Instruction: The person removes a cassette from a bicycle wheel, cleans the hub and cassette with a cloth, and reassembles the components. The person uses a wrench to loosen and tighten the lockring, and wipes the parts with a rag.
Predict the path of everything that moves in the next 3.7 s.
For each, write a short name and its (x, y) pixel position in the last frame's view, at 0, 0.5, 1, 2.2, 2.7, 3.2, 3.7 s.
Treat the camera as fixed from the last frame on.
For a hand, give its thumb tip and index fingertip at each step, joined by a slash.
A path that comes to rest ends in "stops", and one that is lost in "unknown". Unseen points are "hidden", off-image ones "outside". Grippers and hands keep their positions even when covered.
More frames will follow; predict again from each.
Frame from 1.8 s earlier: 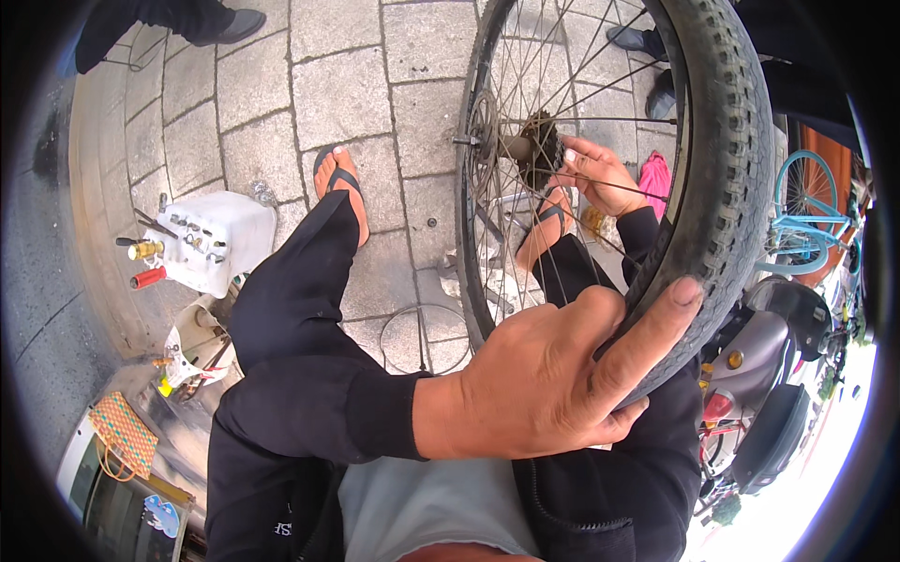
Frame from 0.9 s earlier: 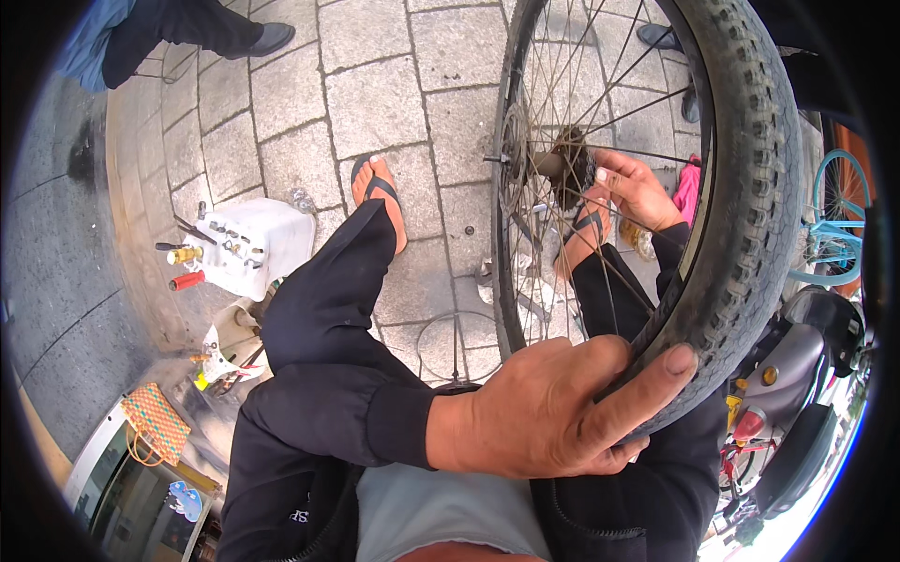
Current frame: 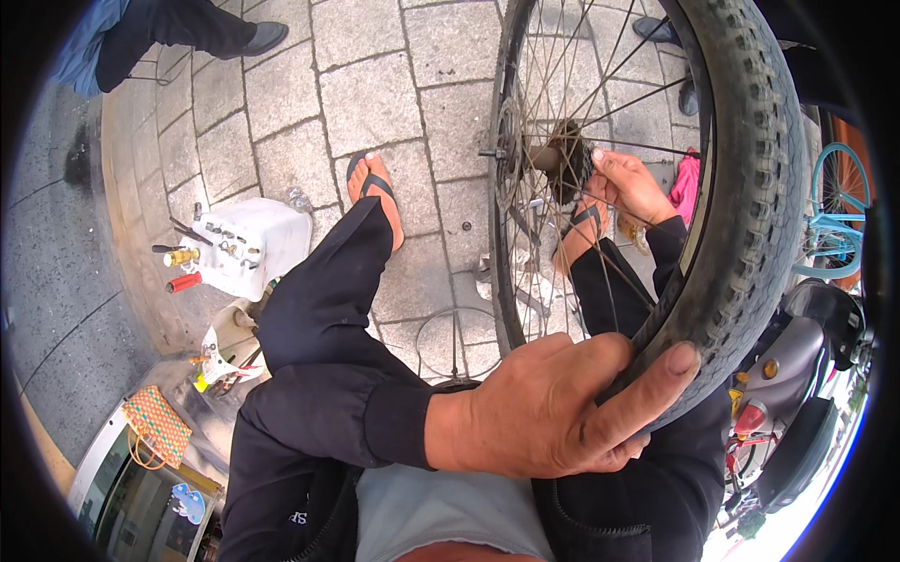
bicycle wheel with knobby tire: (633, 169) (636, 168) (635, 172) (633, 167) (634, 167) (562, 139) (585, 135)
left hand: (626, 428)/(687, 337) (629, 423)/(695, 332) (626, 422)/(696, 331) (624, 415)/(683, 316) (641, 393)/(667, 162) (608, 139)/outside outside
right hand: (597, 154)/(586, 169) (600, 146)/(586, 151) (594, 143)/(588, 166) (589, 167)/(583, 137) (581, 135)/(571, 130) (600, 162)/(587, 138) (632, 255)/(618, 156)

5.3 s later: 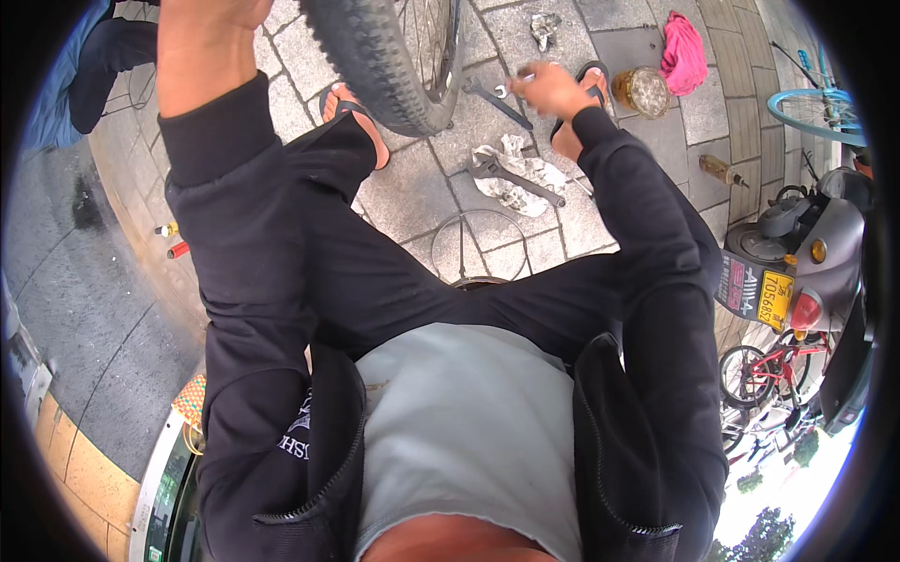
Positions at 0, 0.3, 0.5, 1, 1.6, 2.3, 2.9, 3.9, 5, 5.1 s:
bicycle wheel with knobby tire: hidden (389, 20) outside outside outside outside outside outside outside outside
large dark adjustable wrench: (516, 180) (506, 171) (506, 181) (505, 171) (500, 156) outside outside (424, 28) (510, 99) (500, 130)
right hand: (509, 83)/(520, 81) (523, 189)/(522, 186) (518, 193)/(517, 180) (501, 186)/(511, 178) (494, 163)/(500, 164) outside outside/(463, 6) (456, 1)/(427, 9) (534, 52)/(515, 58) (520, 83)/(496, 97)

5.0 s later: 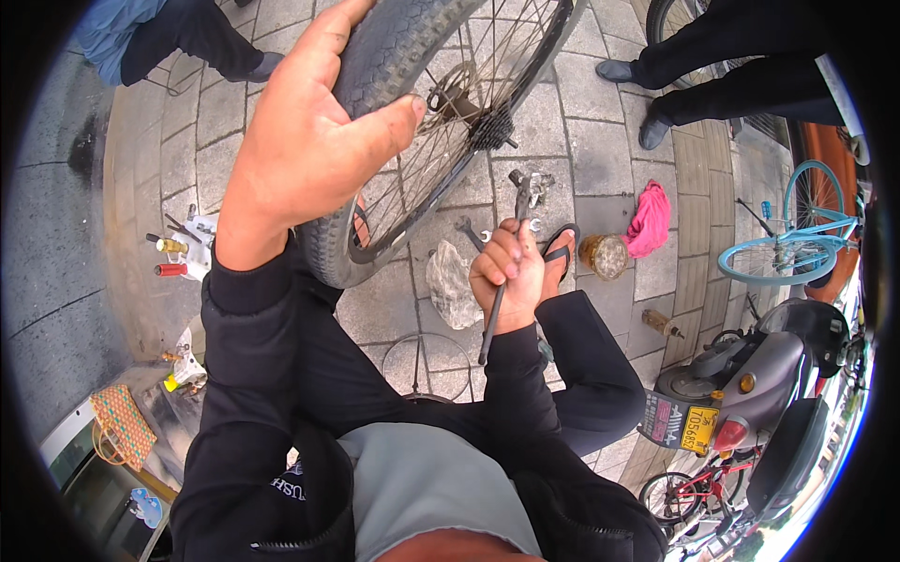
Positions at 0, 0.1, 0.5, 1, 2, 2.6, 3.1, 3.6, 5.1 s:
bicycle wheel with knobby tire: (429, 105) (427, 114) (433, 133) (441, 113) (444, 104) (427, 103) (434, 110) (426, 92) (413, 164)
large dark adjustable wrench: (506, 267) (487, 283) stops
left hand: (422, 100)/(394, 6) (422, 100)/(399, 10) (441, 68)/outside (397, 81)/(376, 1) (396, 87)/(372, 1) (405, 91)/outside (399, 89)/(377, 0) (331, 61)/(308, 1) (360, 94)/(381, 41)
right hand: (531, 223)/(516, 228) (510, 243)/(488, 251) (483, 262)/(482, 273) (479, 144)/(514, 108) (484, 147)/(516, 106) (494, 127)/(514, 112) (479, 144)/(511, 108) (459, 136)/(493, 97) (473, 301)/(488, 303)

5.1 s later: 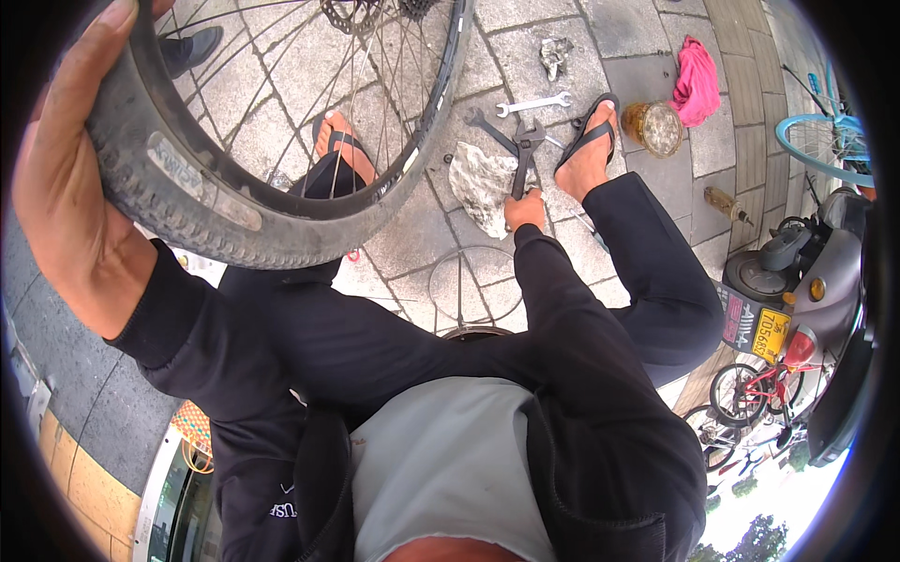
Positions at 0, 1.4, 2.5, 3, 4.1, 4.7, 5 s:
bicycle wheel with knobby tire: (288, 91) (245, 151) outside (152, 101) outside outside (193, 11)
large dirty white rag: (485, 187) (564, 140) (537, 94) (542, 16) outside outside outside
right hand: (511, 198)/(530, 197) (574, 111)/(591, 115) (556, 91)/(561, 94) (588, 20)/(577, 11) outside outside outside

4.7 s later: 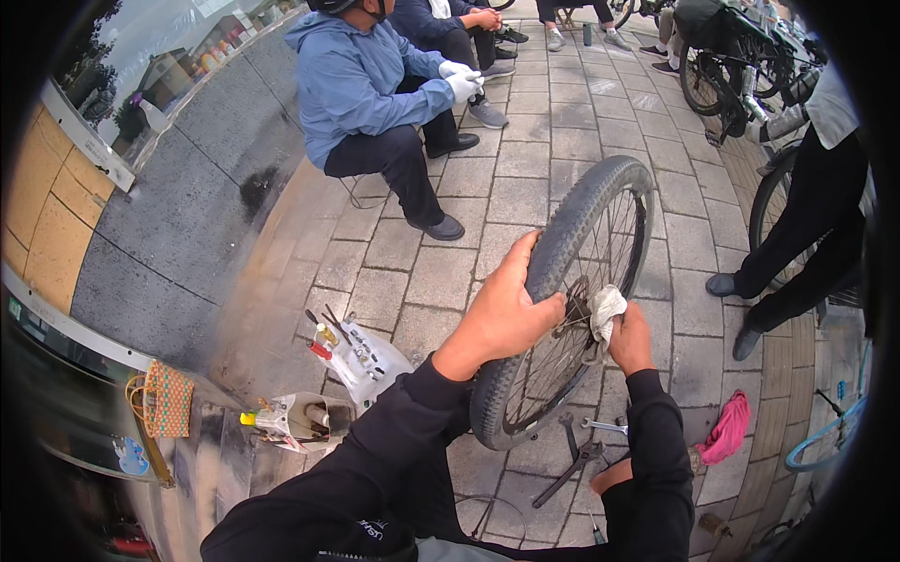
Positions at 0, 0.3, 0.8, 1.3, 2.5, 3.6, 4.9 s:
bicycle wheel with knobby tire: (565, 302) (561, 306) (566, 312) (577, 300) (589, 285) (594, 359) (566, 399)
large dirty white rag: (606, 312) (656, 352) (615, 349) (622, 330) (622, 330) (633, 440) (497, 515)
left hand: (560, 300)/(543, 240) (564, 296)/(542, 233) (561, 283)/(547, 230) (560, 294)/(544, 235) (558, 305)/(539, 242) (607, 340)/(580, 266) (605, 365)/(583, 306)
right hand: (618, 314)/(620, 312) (696, 357)/(689, 340) (607, 346)/(615, 331) (613, 339)/(605, 330) (587, 342)/(596, 331) (666, 395)/(656, 387) (518, 489)/(527, 487)

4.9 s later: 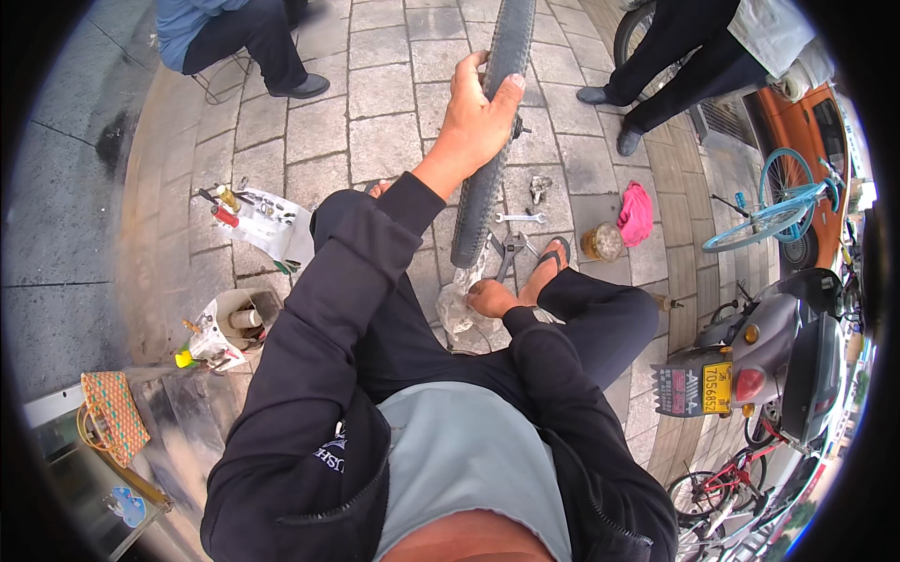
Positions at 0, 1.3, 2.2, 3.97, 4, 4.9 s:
bicycle wheel with knobby tire: (492, 133) (504, 104) (527, 123) (493, 133) (485, 130) (465, 120)
large dirty white rag: (465, 309) (564, 263) stops
left hand: (521, 82)/(482, 58) (512, 89)/(482, 59) (543, 142)/(510, 95) (466, 101)/(460, 122) (465, 104)/(462, 121) (488, 105)/(466, 129)
right hand: (465, 296)/(472, 295) (520, 194)/(524, 208) (504, 194)/(519, 206) (551, 133)/(546, 151) (553, 131)/(548, 152) (536, 131)/(542, 155)

